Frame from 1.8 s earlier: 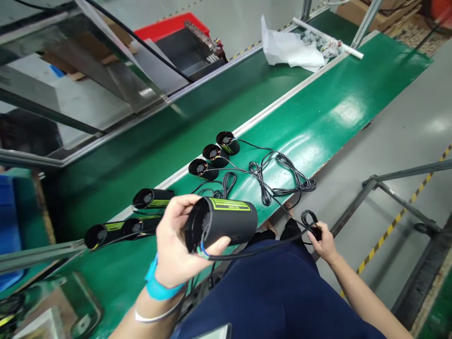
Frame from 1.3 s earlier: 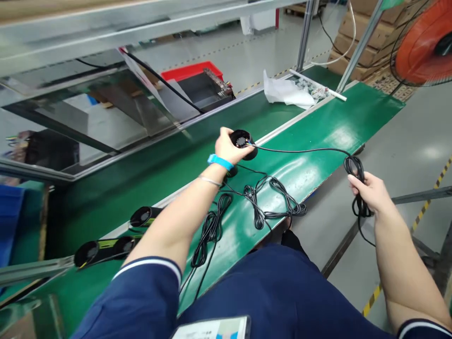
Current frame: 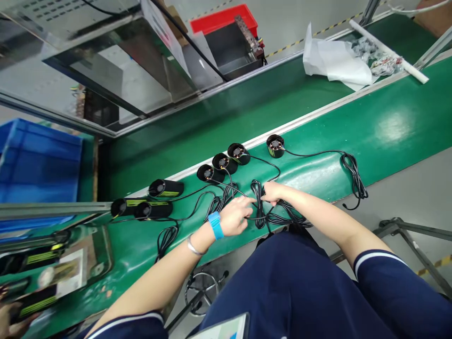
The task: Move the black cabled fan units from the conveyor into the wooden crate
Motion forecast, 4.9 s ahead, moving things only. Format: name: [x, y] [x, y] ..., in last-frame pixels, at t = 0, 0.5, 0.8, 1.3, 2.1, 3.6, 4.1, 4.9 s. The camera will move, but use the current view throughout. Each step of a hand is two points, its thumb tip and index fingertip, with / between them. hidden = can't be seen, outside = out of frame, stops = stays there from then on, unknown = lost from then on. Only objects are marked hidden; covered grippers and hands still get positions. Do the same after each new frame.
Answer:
black cabled fan unit: [239, 153] [239, 153] [235, 157] [242, 157] [243, 156] [260, 170] [259, 168] [260, 163]
left hand: [244, 222]/[248, 221] [259, 227]/[251, 222] [260, 223]/[249, 224] [249, 163]/[239, 139] [245, 167]/[237, 142] [261, 171]/[259, 158] [262, 171]/[255, 159] [267, 159]/[257, 155]
right hand: [262, 202]/[268, 203] [264, 195]/[267, 192] [269, 155]/[276, 157] [313, 166]/[328, 170] [318, 192]/[322, 190] [340, 184]/[338, 181] [339, 184]/[337, 183] [339, 182]/[339, 179]

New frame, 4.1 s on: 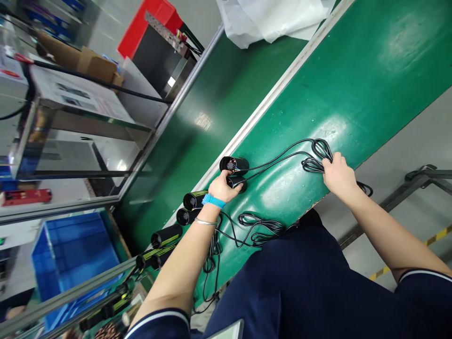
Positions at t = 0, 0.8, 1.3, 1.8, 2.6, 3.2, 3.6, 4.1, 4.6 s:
black cabled fan unit: [237, 183] [233, 179] [248, 195] outside outside outside outside outside outside
left hand: [242, 184]/[231, 173] [238, 172]/[228, 170] unknown
right hand: [327, 170]/[326, 166] [325, 168]/[327, 162] [415, 271]/[414, 254] outside outside outside outside outside outside

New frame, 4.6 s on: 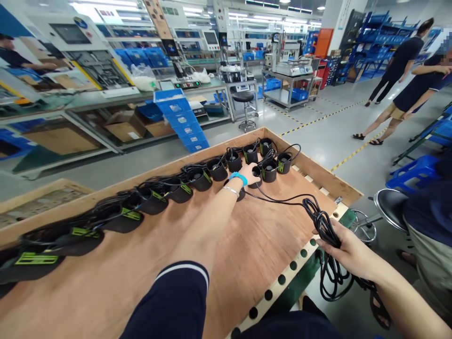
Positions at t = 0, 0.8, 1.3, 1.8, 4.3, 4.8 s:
left hand: [259, 180]/[257, 165] [319, 262]/[315, 255] [242, 282]/[268, 290] unknown
right hand: [319, 239]/[318, 242] [286, 219]/[280, 208] [275, 220]/[268, 220] [241, 155]/[236, 146] unknown

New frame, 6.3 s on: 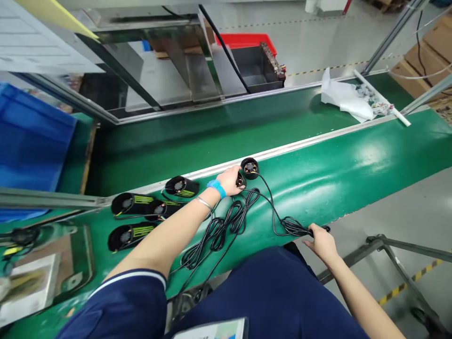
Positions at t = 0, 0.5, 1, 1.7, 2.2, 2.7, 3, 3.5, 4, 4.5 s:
black cabled fan unit: [249, 169] [249, 169] [250, 169] [264, 164] [418, 207] hidden hidden hidden hidden hidden
black cabled fan unit: [239, 181] [239, 182] [238, 184] [249, 178] [380, 211] outside outside outside hidden hidden
left hand: [243, 186]/[241, 169] [243, 187]/[242, 175] [240, 188]/[238, 182] [250, 178]/[245, 169] [355, 201]/[342, 189] unknown
right hand: [307, 238]/[310, 234] [309, 236]/[308, 233] [305, 238]/[304, 234] [310, 234]/[312, 231] [426, 320]/[420, 313] outside outside outside outside outside

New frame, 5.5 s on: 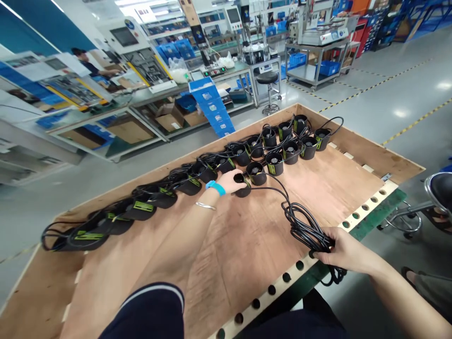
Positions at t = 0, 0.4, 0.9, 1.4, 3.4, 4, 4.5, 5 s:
black cabled fan unit: [256, 173] [250, 176] [249, 186] [257, 174] hidden hidden hidden hidden
black cabled fan unit: [242, 186] [231, 190] [229, 198] [240, 184] hidden hidden hidden hidden
left hand: [247, 184]/[244, 174] [254, 219]/[262, 207] outside/[248, 298] [175, 196]/[173, 195] outside outside outside outside
right hand: [317, 255]/[318, 252] [298, 244]/[300, 231] [262, 257]/[246, 241] [241, 147]/[237, 144] outside outside outside outside

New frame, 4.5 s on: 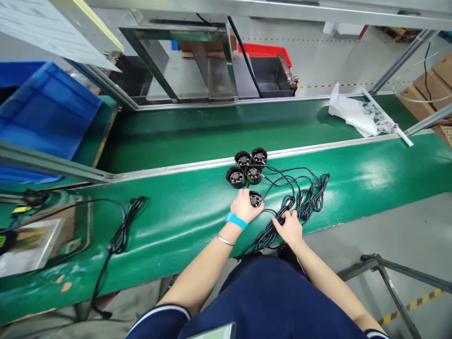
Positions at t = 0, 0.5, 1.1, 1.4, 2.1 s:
black cabled fan unit: [254, 200] [228, 205] [232, 200] [233, 201] [232, 204]
black cabled fan unit: [236, 176] [236, 176] [232, 181] [232, 181] [231, 185]
left hand: [262, 205]/[252, 195] [236, 210]/[227, 197] [236, 206]/[231, 187] [239, 208]/[233, 195] [237, 210]/[234, 193]
right hand: [276, 221]/[282, 219] [289, 246]/[287, 245] [291, 218]/[300, 211] [290, 211]/[298, 210] [291, 208]/[296, 203]

